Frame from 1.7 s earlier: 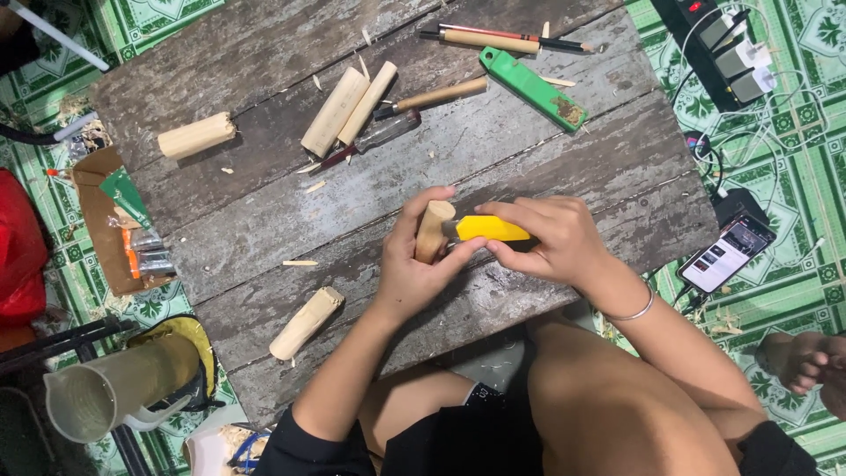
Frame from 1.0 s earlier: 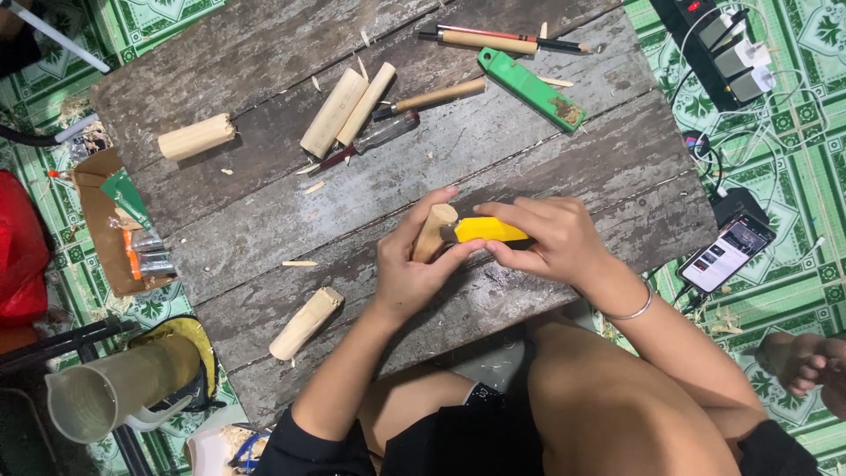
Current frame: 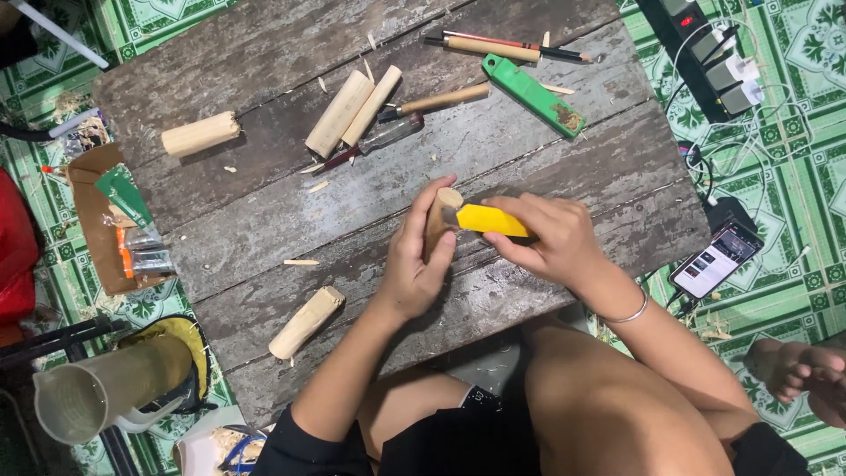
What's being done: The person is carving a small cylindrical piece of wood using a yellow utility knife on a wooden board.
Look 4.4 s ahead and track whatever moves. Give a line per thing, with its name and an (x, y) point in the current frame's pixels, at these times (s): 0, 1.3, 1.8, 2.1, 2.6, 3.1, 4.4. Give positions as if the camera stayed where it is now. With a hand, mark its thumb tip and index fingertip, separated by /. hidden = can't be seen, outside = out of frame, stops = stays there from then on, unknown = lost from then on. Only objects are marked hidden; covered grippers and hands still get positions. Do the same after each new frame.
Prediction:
yellow utility knife: (493, 221) (497, 236) (494, 230) (492, 222) (485, 246) (483, 242) (488, 220)
left hand: (450, 234)/(445, 178) (485, 256)/(466, 190) (476, 243)/(456, 182) (481, 254)/(456, 178) (481, 257)/(465, 175) (473, 254)/(456, 172) (473, 233)/(450, 185)
right hand: (489, 235)/(488, 203) (495, 251)/(483, 214) (492, 243)/(478, 208) (491, 237)/(479, 200) (488, 257)/(479, 227) (484, 251)/(476, 220) (487, 234)/(479, 200)

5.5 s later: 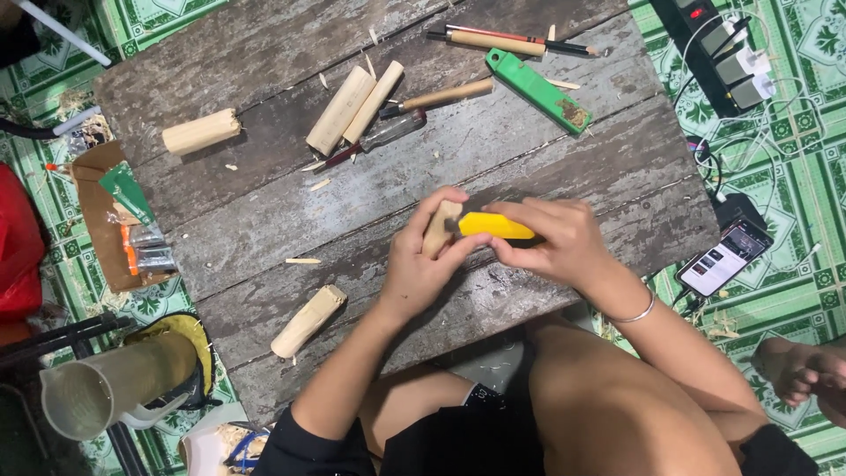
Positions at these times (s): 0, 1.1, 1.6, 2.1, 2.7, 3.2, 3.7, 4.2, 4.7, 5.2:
short wooden dowel: (440, 229) (438, 225) (438, 219) (440, 200) (444, 209) (446, 210) stops
yellow utility knife: (497, 226) (515, 205) (523, 189) (499, 203) (493, 218) (494, 224) (494, 233) (496, 231) (503, 226) (497, 230)
left hand: (490, 240)/(467, 191) (479, 240)/(451, 171) (459, 228)/(446, 182) (437, 211)/(438, 167) (477, 234)/(443, 174) (477, 239)/(441, 175) (482, 250)/(449, 177) (481, 249)/(446, 177) (485, 246)/(449, 185) (483, 241)/(450, 183)
right hand: (492, 240)/(490, 211) (505, 221)/(504, 189) (516, 205)/(524, 175) (508, 211)/(504, 191) (508, 207)/(512, 216) (507, 209)/(531, 230) (507, 210)/(532, 233) (512, 207)/(533, 232) (523, 202)/(538, 236) (513, 204)/(537, 235)

